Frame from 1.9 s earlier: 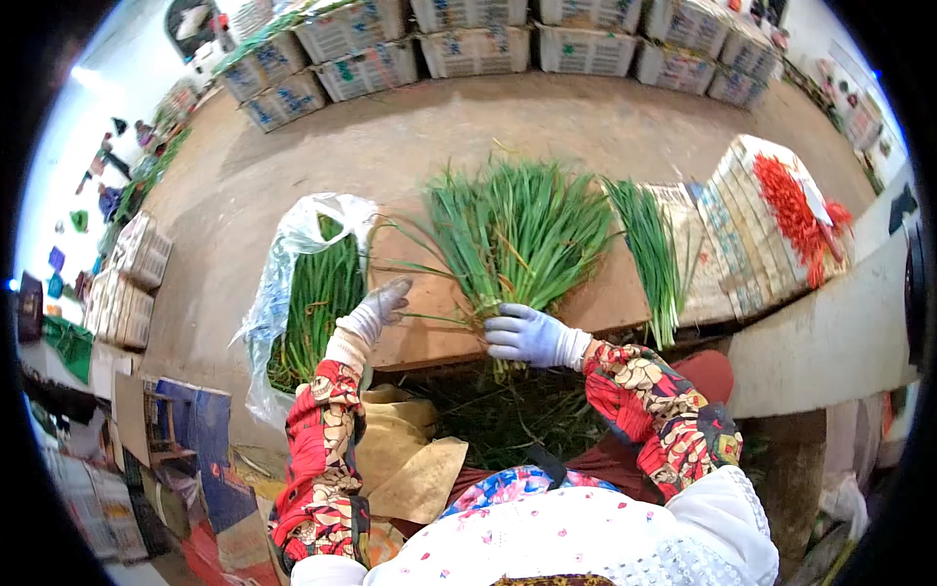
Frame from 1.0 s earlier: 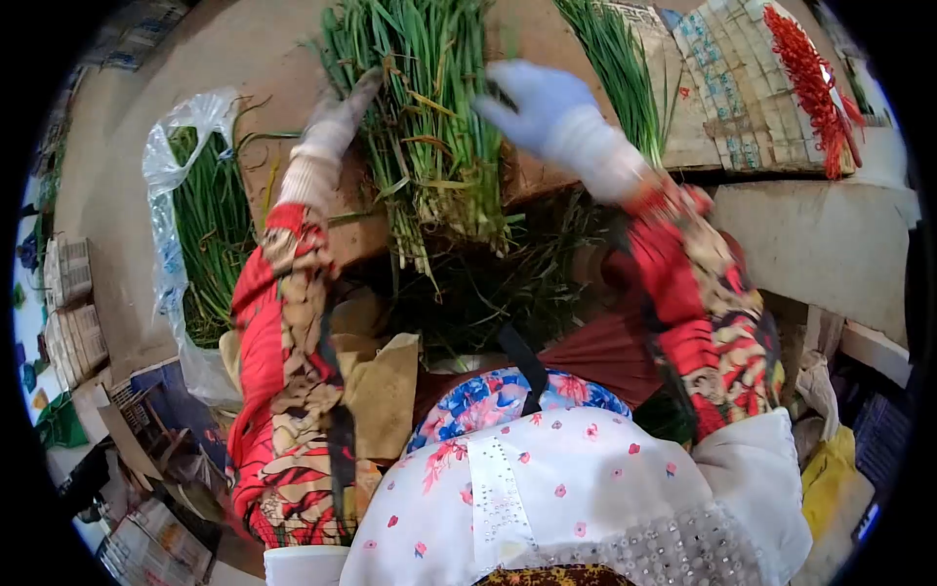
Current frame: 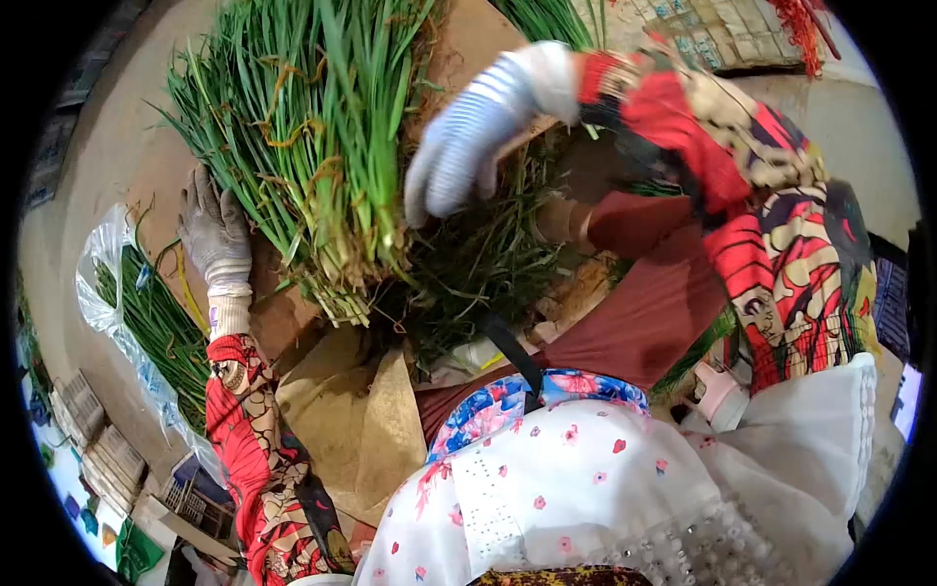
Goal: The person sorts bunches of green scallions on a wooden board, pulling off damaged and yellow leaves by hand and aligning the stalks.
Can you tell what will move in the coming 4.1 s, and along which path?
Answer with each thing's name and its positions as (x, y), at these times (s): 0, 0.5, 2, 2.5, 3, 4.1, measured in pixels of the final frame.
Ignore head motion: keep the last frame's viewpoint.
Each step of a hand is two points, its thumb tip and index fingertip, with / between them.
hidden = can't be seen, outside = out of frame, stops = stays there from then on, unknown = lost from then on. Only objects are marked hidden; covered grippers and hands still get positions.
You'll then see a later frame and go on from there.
large bunch of green scallions: (315, 139) (315, 139) (315, 139) (315, 139) (189, 274) hidden
pile of leaf trimmings: (476, 264) (472, 282) (421, 297) (377, 307) hidden hidden
left hand: (229, 189)/(203, 164) (242, 187)/(215, 158) (234, 193)/(211, 164) (212, 165)/(199, 164) (130, 254)/(180, 202) unknown
right hand: (433, 208)/(416, 221) (490, 255)/(505, 251) (455, 275)/(461, 268) (474, 39)/(495, 15) (198, 267)/(182, 185) unknown

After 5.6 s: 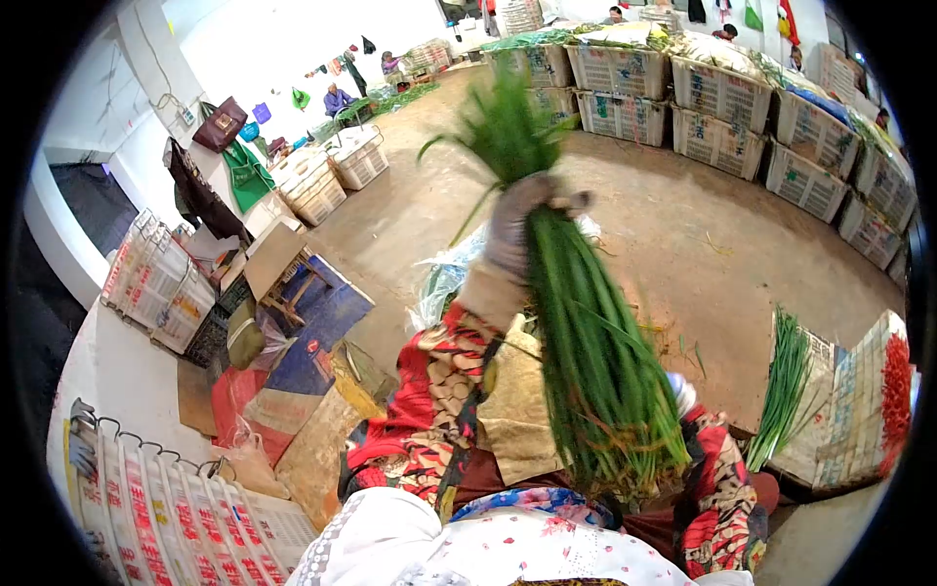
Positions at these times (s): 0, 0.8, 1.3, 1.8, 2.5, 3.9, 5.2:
large bunch of green scallions: (574, 300) (446, 370) (430, 364) (437, 368) (438, 373) (443, 379) (424, 375)
left hand: (544, 182)/(548, 195) (360, 288)/(367, 299) (351, 291)/(359, 300) (358, 296)/(362, 297) (347, 303)/(353, 308) (351, 317)/(358, 320) (341, 327)/(349, 300)
right hand: (642, 375)/(630, 373) (632, 440)/(625, 439) (544, 404)/(538, 381) (660, 336)/(645, 313) (576, 408)/(572, 405) (628, 472)/(637, 452) (516, 403)/(509, 410)

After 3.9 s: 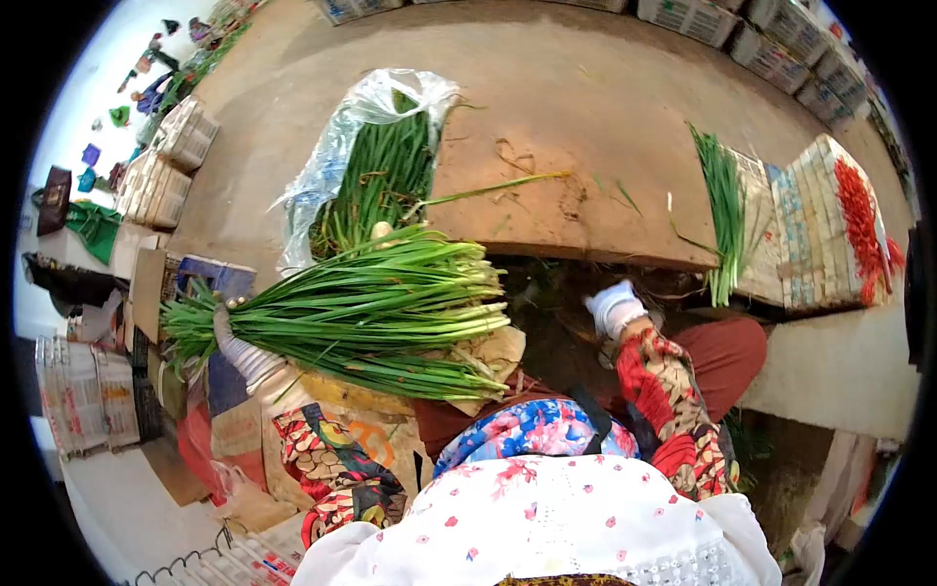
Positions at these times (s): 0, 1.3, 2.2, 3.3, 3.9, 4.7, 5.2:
large bunch of green scallions: (351, 315) (324, 325) (331, 327) (324, 328) (329, 321) (523, 209) (415, 166)
left hand: (220, 305)/(228, 304) (208, 329)/(200, 291) (210, 336)/(200, 292) (216, 321)/(208, 282) (218, 301)/(220, 269) (538, 102)/(561, 70) (381, 87)/(404, 39)
right hand: (595, 324)/(594, 300) (450, 317)/(444, 328) (773, 353)/(750, 365) (459, 314)/(434, 304) (384, 410)/(353, 366) (490, 223)/(459, 156) (523, 330)/(534, 301)

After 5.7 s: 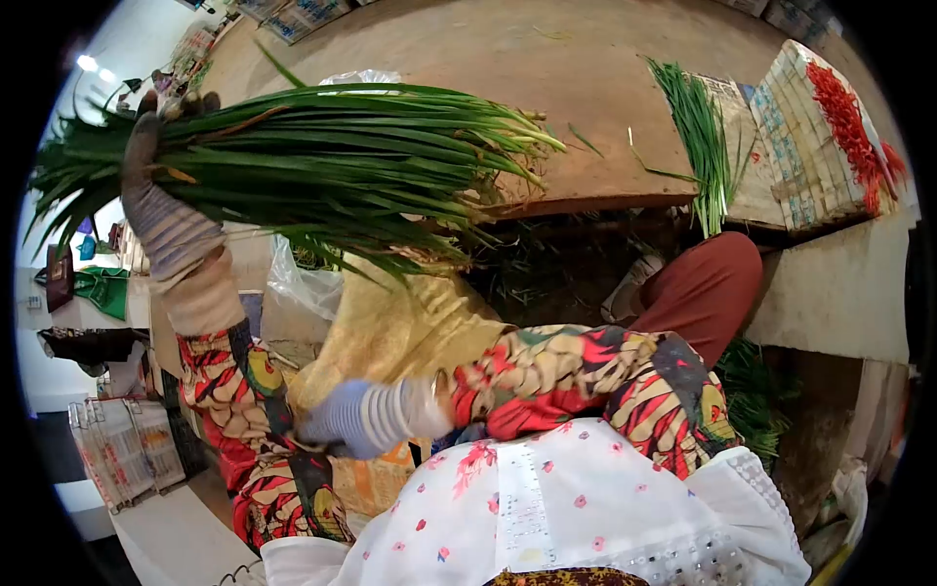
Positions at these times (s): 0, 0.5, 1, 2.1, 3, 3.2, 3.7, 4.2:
large bunch of green scallions: (300, 161) (263, 236) (268, 129) (335, 293) (324, 291) (320, 292) (335, 294) (345, 304)
tan woven sack: (395, 330) (402, 350) (398, 311) (406, 362) stops
left hand: (145, 124)/(159, 97) (167, 204)/(168, 187) (89, 113)/(101, 107) (225, 332)/(237, 316) (230, 333)/(239, 321) (225, 329)/(230, 319) (226, 326)/(228, 316) (223, 350)/(226, 334)
right hand: (336, 453)/(315, 440) (394, 347)/(372, 320) (347, 404)/(308, 383) (618, 220)/(589, 222) (385, 310)/(376, 297) (388, 337)/(392, 338) (563, 267)/(557, 250) (478, 239)/(473, 229)

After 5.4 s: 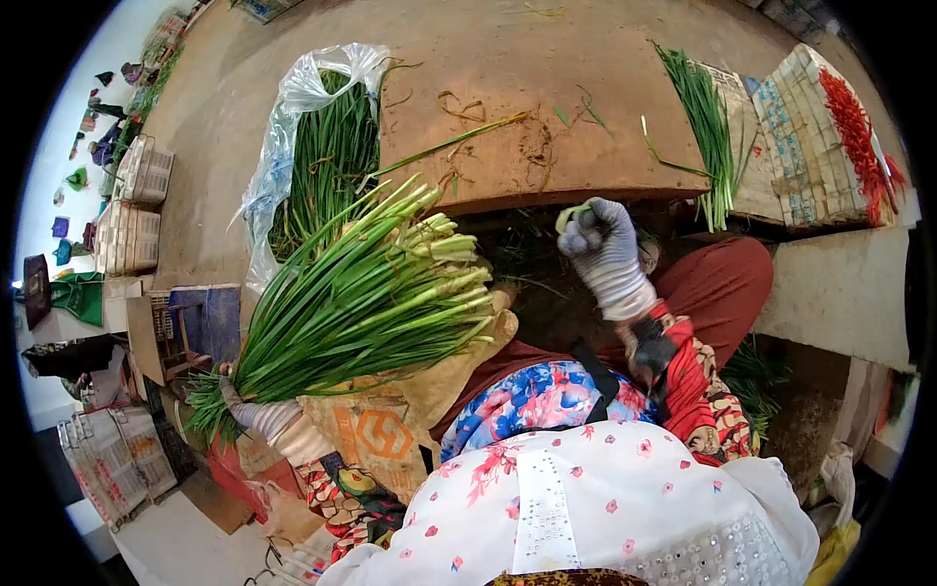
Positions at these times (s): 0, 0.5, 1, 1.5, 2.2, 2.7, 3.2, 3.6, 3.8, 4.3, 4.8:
large bunch of green scallions: (344, 311) (348, 314) (334, 333) (317, 339) (311, 361) (353, 361) (336, 359) (315, 361) (305, 356) (282, 366) (271, 377)
left hand: (226, 370)/(227, 362) (222, 381)/(218, 369) (215, 397)/(208, 379) (211, 397)/(204, 377) (213, 441)/(186, 408) (211, 422)/(192, 397) (211, 409)/(198, 390) (204, 407)/(194, 397) (199, 396)/(189, 384) (197, 395)/(183, 372) (191, 411)/(193, 364)
right hand: (601, 204)/(597, 224) (482, 259)/(478, 259) (649, 242)/(656, 236) (427, 301)/(424, 294) (427, 287)/(446, 273) (597, 405)/(575, 422) (595, 245)/(601, 230) (401, 326)/(410, 335) (814, 368)/(794, 401) (405, 321)/(384, 307) (157, 379)/(164, 372)

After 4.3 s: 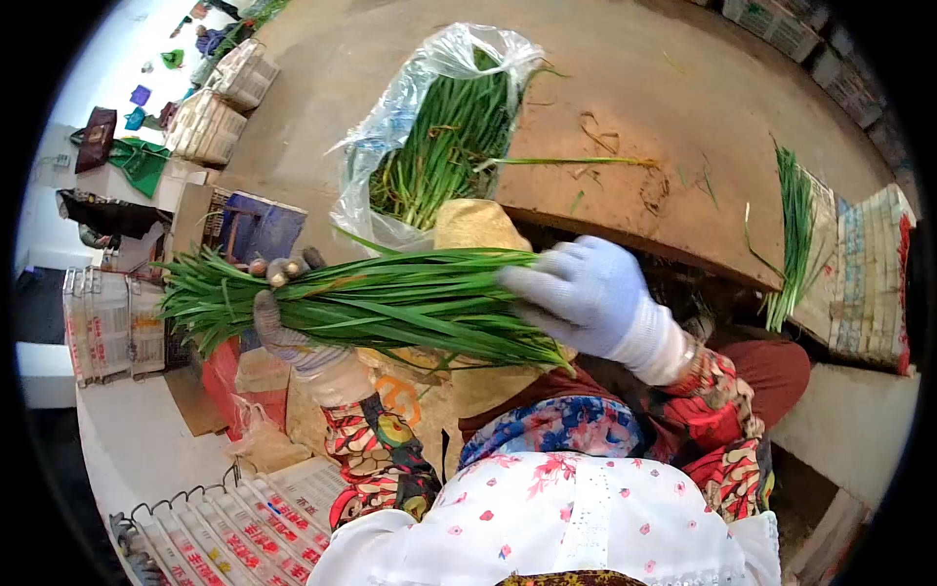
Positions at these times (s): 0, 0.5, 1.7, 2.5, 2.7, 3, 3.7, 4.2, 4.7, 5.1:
large bunch of green scallions: (373, 303) (351, 309) (366, 319) (345, 324) (343, 327) (347, 332) (379, 323) (391, 328) (392, 335) (365, 340)
left hand: (265, 297)/(259, 267) (244, 310)/(265, 265) (260, 316)/(263, 288) (255, 328)/(259, 286) (258, 329)/(261, 286) (260, 331)/(265, 292) (259, 325)/(264, 291) (263, 320)/(265, 291) (267, 314)/(268, 287) (269, 314)/(260, 289)
right hand: (529, 307)/(520, 286) (254, 261)/(258, 257) (420, 298)/(403, 286) (391, 308)/(393, 292) (375, 302)/(371, 290) (292, 274)/(291, 270) (623, 18)/outside (541, 319)/(532, 298) (557, 382)/(544, 356) (554, 288)/(530, 270)

